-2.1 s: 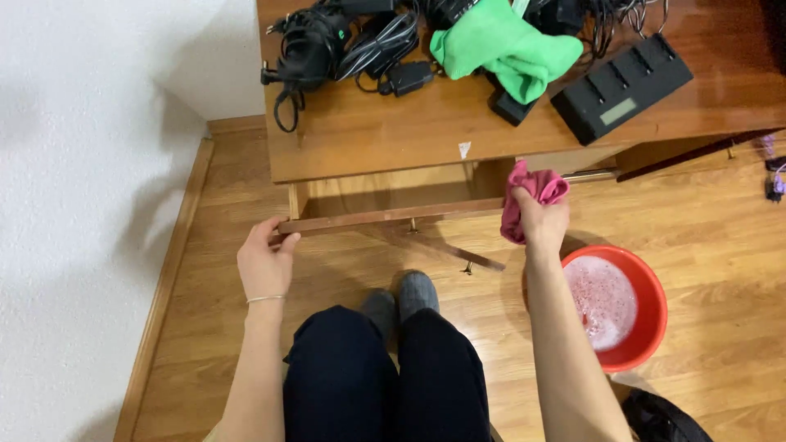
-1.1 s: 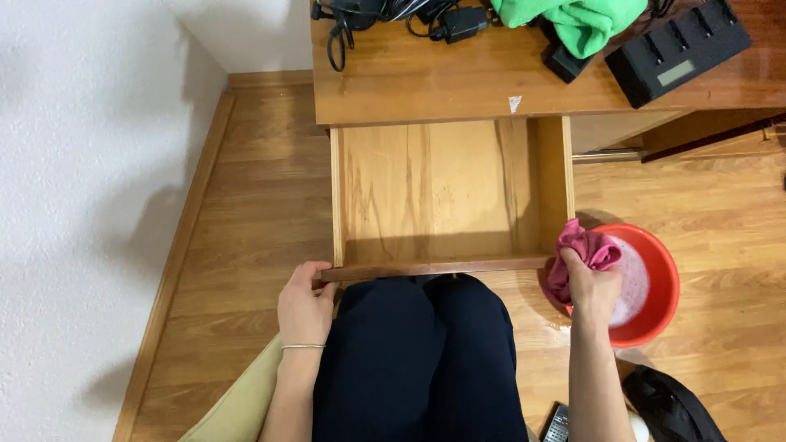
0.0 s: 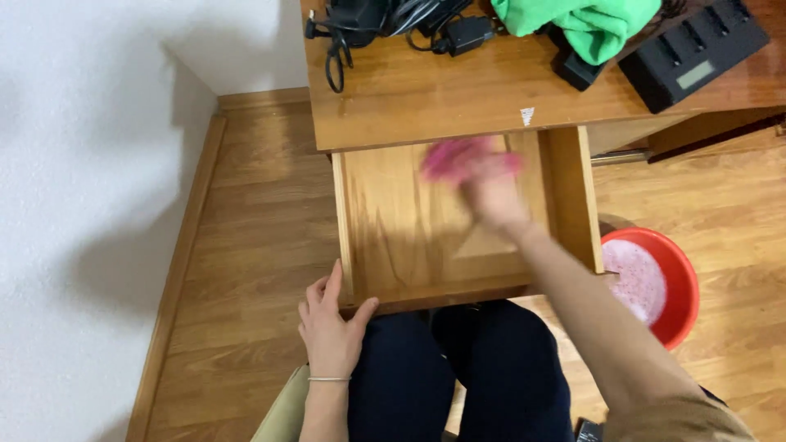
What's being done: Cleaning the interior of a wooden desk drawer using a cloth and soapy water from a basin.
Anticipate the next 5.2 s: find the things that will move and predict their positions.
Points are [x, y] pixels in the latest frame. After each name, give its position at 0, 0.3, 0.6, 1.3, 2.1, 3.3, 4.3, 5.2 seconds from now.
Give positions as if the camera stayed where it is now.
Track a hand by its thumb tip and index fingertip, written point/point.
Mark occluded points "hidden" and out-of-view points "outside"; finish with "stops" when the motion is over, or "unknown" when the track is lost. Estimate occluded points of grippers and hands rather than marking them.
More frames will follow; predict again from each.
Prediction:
pink cloth: [464, 160] [465, 155] [418, 260] [454, 272] [446, 300] [477, 240] [537, 256] [369, 244]
left hand: [374, 299]/[337, 260] [377, 300]/[342, 261] [373, 301]/[310, 268] [302, 290]/[335, 311] [280, 305]/[319, 317] [349, 283]/[335, 275] [460, 313]/[442, 304] [292, 287]/[280, 270]
right hand: [475, 154]/[491, 149] [427, 155]/[430, 170] [424, 260]/[413, 274] [446, 285]/[428, 280] [452, 319]/[434, 334] [431, 256]/[428, 258] [540, 252]/[543, 232] [383, 276]/[356, 254]

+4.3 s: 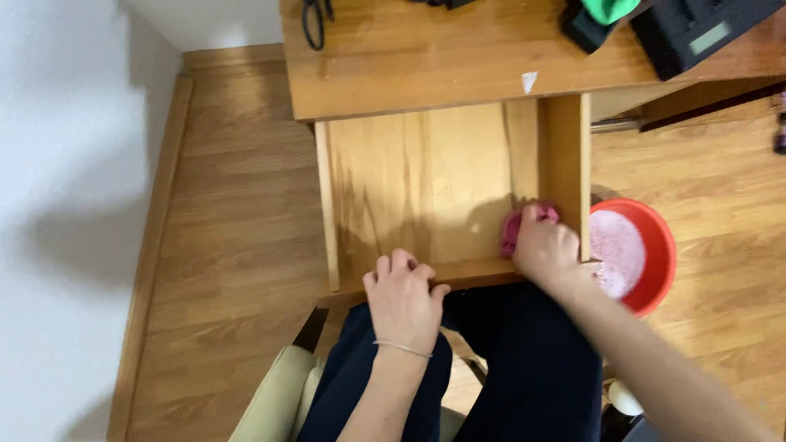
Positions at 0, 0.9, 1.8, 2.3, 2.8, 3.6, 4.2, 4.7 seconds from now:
pink cloth: [526, 227] [353, 218] [669, 279] [605, 250] [616, 266] [647, 261] hidden hidden
left hand: [449, 289]/[431, 279] [271, 272]/[256, 254] [690, 308]/[686, 297] [596, 259]/[592, 253] [623, 266]/[627, 259] [677, 261]/[682, 260] [641, 229]/[623, 238] [634, 233]/[616, 245]
right hand: [529, 223]/[532, 203] [369, 252]/[340, 229] [658, 305]/[653, 287] [567, 268]/[567, 259] [627, 264]/[605, 268] [640, 252]/[627, 253] [597, 259]/[594, 267] [608, 271]/[610, 271]

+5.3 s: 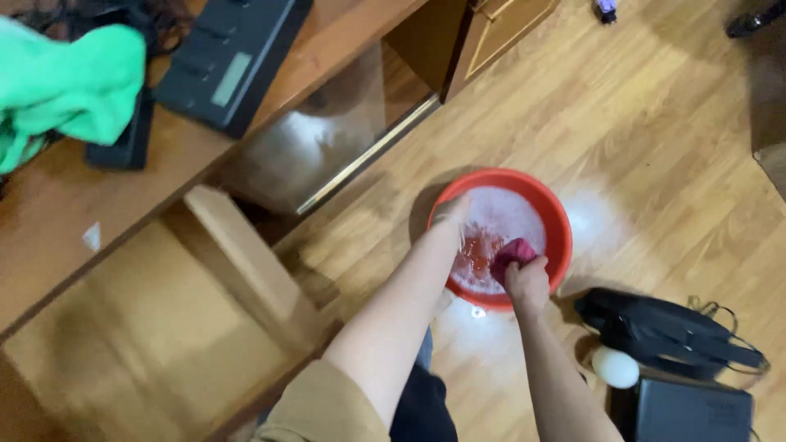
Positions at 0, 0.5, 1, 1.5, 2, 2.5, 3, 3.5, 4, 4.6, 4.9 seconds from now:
pink cloth: [513, 258] [369, 266] [66, 372] [123, 303] [188, 323] [213, 338] [207, 245] [245, 297] [239, 358] [94, 331] [81, 345]
left hand: [469, 182]/[456, 200] [343, 292]/[334, 257] [80, 404]/[62, 385] [172, 261]/[135, 257] [238, 362]/[242, 346] [269, 343]/[267, 333] [177, 222]/[187, 211] [260, 337]/[265, 311] [234, 401]/[249, 382] [133, 363]/[131, 335] [56, 395]/[63, 391]
right hand: [521, 255]/[535, 252] [377, 298]/[383, 273] [206, 323]/[218, 285] [270, 293]/[267, 253] [277, 291]/[275, 248] [255, 277]/[271, 261] [249, 260]/[271, 258] [270, 247]/[288, 248] [246, 253]/[270, 257] [243, 259]/[273, 260] [238, 264]/[271, 266]

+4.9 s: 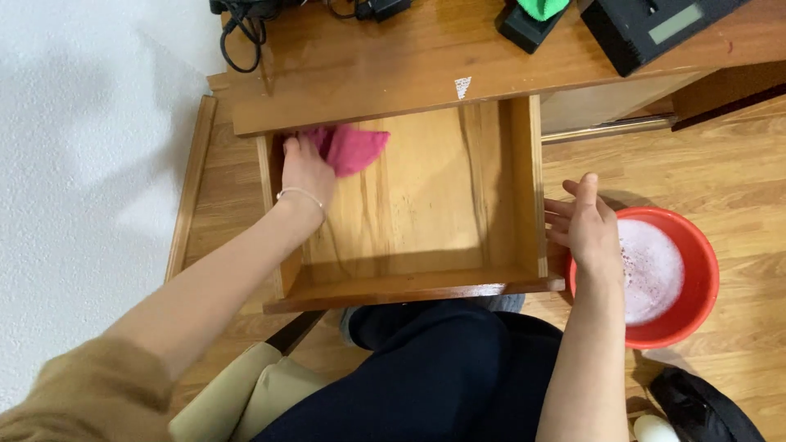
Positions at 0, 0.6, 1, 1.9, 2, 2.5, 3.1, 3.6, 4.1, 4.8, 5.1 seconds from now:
pink cloth: [344, 147] [361, 131] [343, 174] [405, 144] [443, 164] [411, 147] [411, 130] [432, 157] [427, 138] [432, 138] [423, 150]
left hand: [317, 173]/[311, 172] [343, 152]/[316, 129] [333, 208]/[313, 201] [426, 161]/[429, 128] [452, 188]/[460, 175] [462, 152]/[450, 138] [455, 121]/[458, 115] [475, 193]/[497, 170] [475, 144]/[482, 112] [478, 123]/[483, 108] [452, 140]/[451, 110]
right hand: [597, 170]/[566, 183] [528, 203]/[542, 189] [530, 205]/[541, 188] [537, 204]/[543, 187] [538, 202]/[544, 185] [535, 202]/[541, 186] stops

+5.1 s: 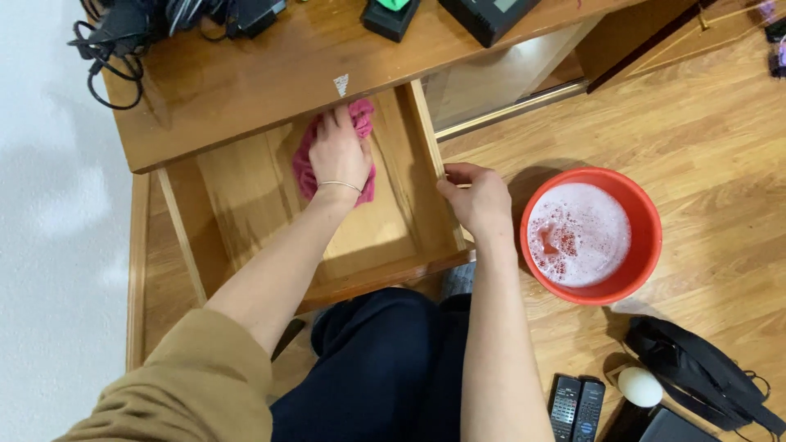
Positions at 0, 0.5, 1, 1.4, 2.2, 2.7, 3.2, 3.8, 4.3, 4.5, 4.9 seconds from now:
pink cloth: [334, 153] [348, 143] [318, 163] [362, 158] [335, 178] [327, 181] [328, 180] [370, 217] stops
left hand: [361, 139]/[351, 111] [391, 118]/[392, 95] [344, 135]/[339, 106] [408, 165]/[410, 137] [370, 188]/[380, 183] [358, 187]/[368, 181] [354, 185]/[365, 178] [417, 245]/[425, 242] [437, 241]/[418, 195] [432, 229]/[418, 195] [418, 235]/[419, 190]
right hand: [439, 183]/[446, 169] [443, 183]/[444, 170] [439, 183]/[443, 167] [441, 183]/[446, 167] [401, 186]/[407, 164] outside outside [482, 186]/[480, 201] [451, 180]/[468, 215] stops

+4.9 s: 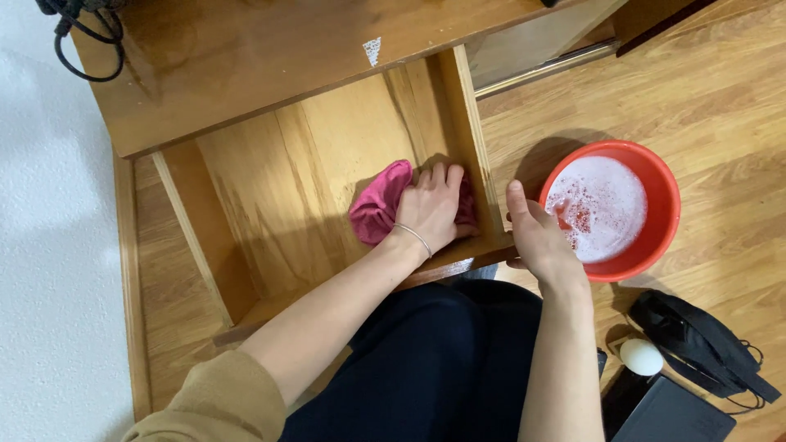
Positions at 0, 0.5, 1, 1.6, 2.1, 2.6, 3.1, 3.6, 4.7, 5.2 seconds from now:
pink cloth: [395, 205] [398, 208] [365, 208] [333, 228] [278, 250] [290, 218] [273, 225] [256, 235] stops
wooden desk drawer: [329, 193] [329, 193] [329, 193] [329, 193] [329, 193] [329, 193] [329, 193] [349, 190] [364, 186] [360, 193]
left hand: [450, 227]/[454, 178] [456, 240]/[469, 236] [421, 251]/[425, 232] [359, 269]/[379, 267] [292, 266]/[306, 265] [158, 299]/[167, 313] [169, 324]/[243, 317] [206, 315]/[269, 290] [243, 314]/[292, 297] [266, 318]/[297, 308]
right hand: [514, 177]/[519, 209] [509, 178]/[524, 204] [506, 189]/[514, 199] [499, 212]/[507, 198] [484, 220]/[504, 197] [283, 246]/[292, 202] [197, 273]/[235, 252] [212, 269]/[244, 273] [197, 254]/[244, 260] [186, 267]/[236, 275]

